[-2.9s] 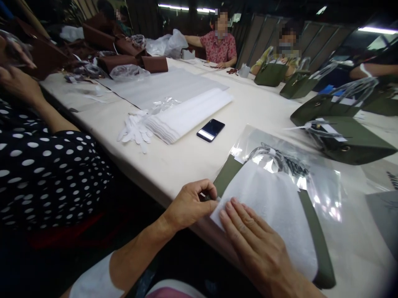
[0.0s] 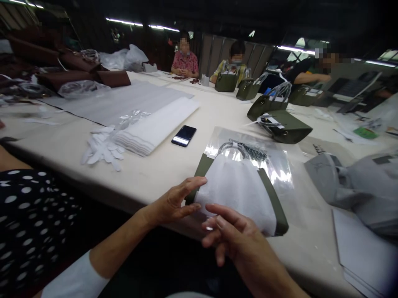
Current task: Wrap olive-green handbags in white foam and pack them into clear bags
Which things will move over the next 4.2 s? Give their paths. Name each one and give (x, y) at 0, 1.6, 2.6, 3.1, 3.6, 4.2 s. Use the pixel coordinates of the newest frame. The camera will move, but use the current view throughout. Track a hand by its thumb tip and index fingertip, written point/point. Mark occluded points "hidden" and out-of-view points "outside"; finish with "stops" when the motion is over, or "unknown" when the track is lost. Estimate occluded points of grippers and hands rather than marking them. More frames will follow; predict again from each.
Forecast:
olive-green handbag with white foam wrap: (236, 189) (246, 187) (275, 206) (359, 210) outside outside
clear plastic bag with black lettering: (255, 159) (255, 159) (255, 159) (255, 159) (249, 169) (249, 167)
left hand: (198, 208)/(206, 183) (200, 212)/(207, 206) unknown
right hand: (218, 220)/(207, 209) (222, 240)/(214, 224) (271, 149)/(270, 159) unknown

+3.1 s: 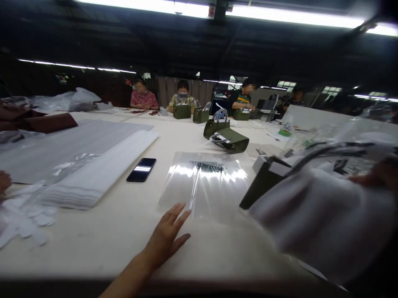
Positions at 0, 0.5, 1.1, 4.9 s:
olive-green handbag with white foam wrap: (253, 212) (299, 195) stops
left hand: (185, 231)/(191, 212) (190, 215)/(193, 205) (184, 201)/(186, 202) (210, 194)/(210, 190)

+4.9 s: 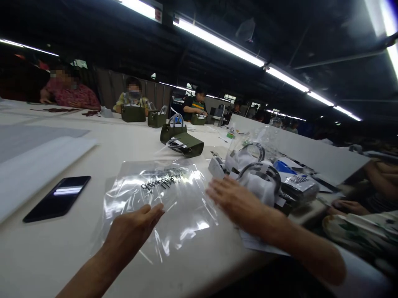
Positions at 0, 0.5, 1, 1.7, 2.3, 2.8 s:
olive-green handbag with white foam wrap: (256, 184) (255, 207) (229, 285) (205, 274) (203, 267) (195, 251)
clear plastic bag with black lettering: (160, 199) (156, 209) (155, 209) (138, 226) (156, 215) (158, 218)
left hand: (159, 215)/(160, 209) (156, 209)/(152, 211) (164, 213)/(156, 218) (152, 268)/(154, 270) (115, 289)/(118, 271) (128, 290)/(123, 279)
right hand: (224, 207)/(206, 200) (238, 163)/(240, 164) (254, 244)/(253, 230) (239, 242)/(247, 251) (240, 251)/(245, 262) (230, 253)/(239, 271)

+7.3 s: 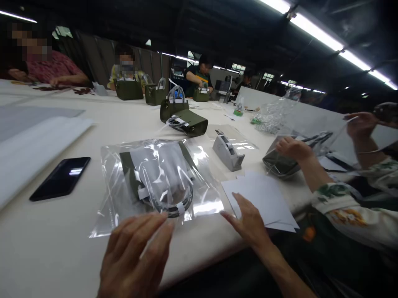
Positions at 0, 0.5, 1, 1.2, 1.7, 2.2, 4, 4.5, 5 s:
clear plastic bag with black lettering: (157, 184) (157, 184) (157, 184) (157, 184) (157, 184) (157, 184) (157, 184) (158, 183) (163, 190)
white card sheet: (258, 197) (254, 199) (243, 224) (251, 217) (257, 206) (260, 200) hidden (179, 241) (162, 185)
left hand: (168, 235)/(176, 225) (213, 245)/(216, 240) (232, 210)/(229, 207) (236, 205)/(238, 206) (245, 215)/(235, 197) (246, 211)/(239, 197) (181, 273)/(175, 250) (127, 213)/(134, 208) (141, 214)/(146, 214)
right hand: (224, 214)/(231, 199) (256, 219)/(250, 216) (256, 253)/(252, 225) (248, 238)/(244, 219) (250, 228)/(243, 216) (252, 219)/(245, 216) unknown

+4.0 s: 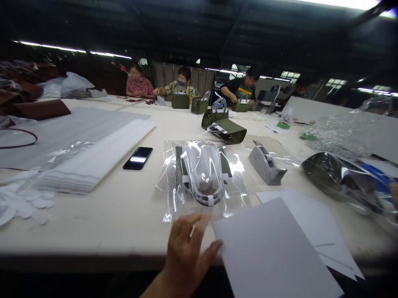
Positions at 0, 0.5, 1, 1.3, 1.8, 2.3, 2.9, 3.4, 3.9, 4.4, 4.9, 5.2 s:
olive-green handbag with white foam wrap: (202, 170) (202, 170) (202, 170) (202, 170) (202, 170) (208, 161) (209, 162) (210, 163) (209, 162) stops
clear plastic bag with black lettering: (202, 180) (201, 172) (202, 180) (198, 179) (200, 177) (206, 174) (209, 173) (208, 173) (208, 176) (207, 172) stops
white card sheet: hidden (214, 219) (205, 174) (201, 155) (201, 155) (204, 148) (204, 148) (205, 150) (204, 148) stops
white card sheet with brown back: (308, 219) (308, 219) (308, 219) (308, 219) (296, 210) (325, 229) (225, 217) (224, 214) (216, 211) (217, 203) (220, 201) (215, 197)
left hand: (218, 235)/(215, 219) (188, 181)/(191, 180) (191, 187)/(194, 190) (192, 191)/(192, 192) (196, 194)/(214, 195) (209, 180)/(213, 177) (214, 180)/(216, 173) (215, 182)/(215, 177) (215, 175)/(213, 171) (213, 174)/(210, 170) (212, 171)/(210, 168) (216, 174)/(210, 171)

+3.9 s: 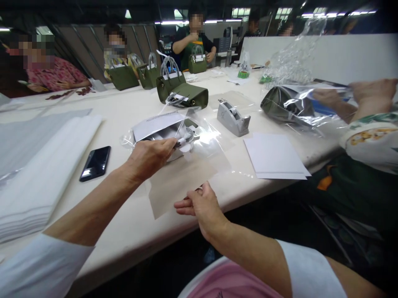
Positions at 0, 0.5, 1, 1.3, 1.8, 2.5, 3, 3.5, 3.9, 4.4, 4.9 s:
olive-green handbag with white foam wrap: (165, 139) (164, 136) (165, 135) (163, 136) (159, 134) (156, 135) (135, 115) (155, 162) (153, 165) (127, 122) (153, 103)
clear plastic bag with black lettering: (177, 153) (174, 150) (175, 148) (175, 149) (171, 144) (162, 145) (141, 130) (159, 177) (157, 180) (138, 141) (171, 125)
white card sheet with brown back: (183, 184) (184, 176) (189, 172) (183, 171) (171, 160) (147, 149) (127, 130) (141, 211) (141, 219) (114, 176) (177, 151)
left hand: (175, 150)/(174, 146) (173, 149)/(170, 146) (172, 147)/(169, 144) (176, 148)/(171, 147) (171, 145)/(167, 143) (146, 130)/(149, 123) (103, 82)/(110, 81) (111, 116)/(123, 120) (89, 136)/(92, 106) unknown
right hand: (189, 189)/(194, 185) (196, 189)/(202, 186) (198, 185)/(204, 182) (192, 180)/(197, 175) (180, 158)/(180, 156) (178, 142)/(176, 143) (118, 52)/(122, 59) (143, 110)/(155, 117) (142, 112)/(155, 117) unknown

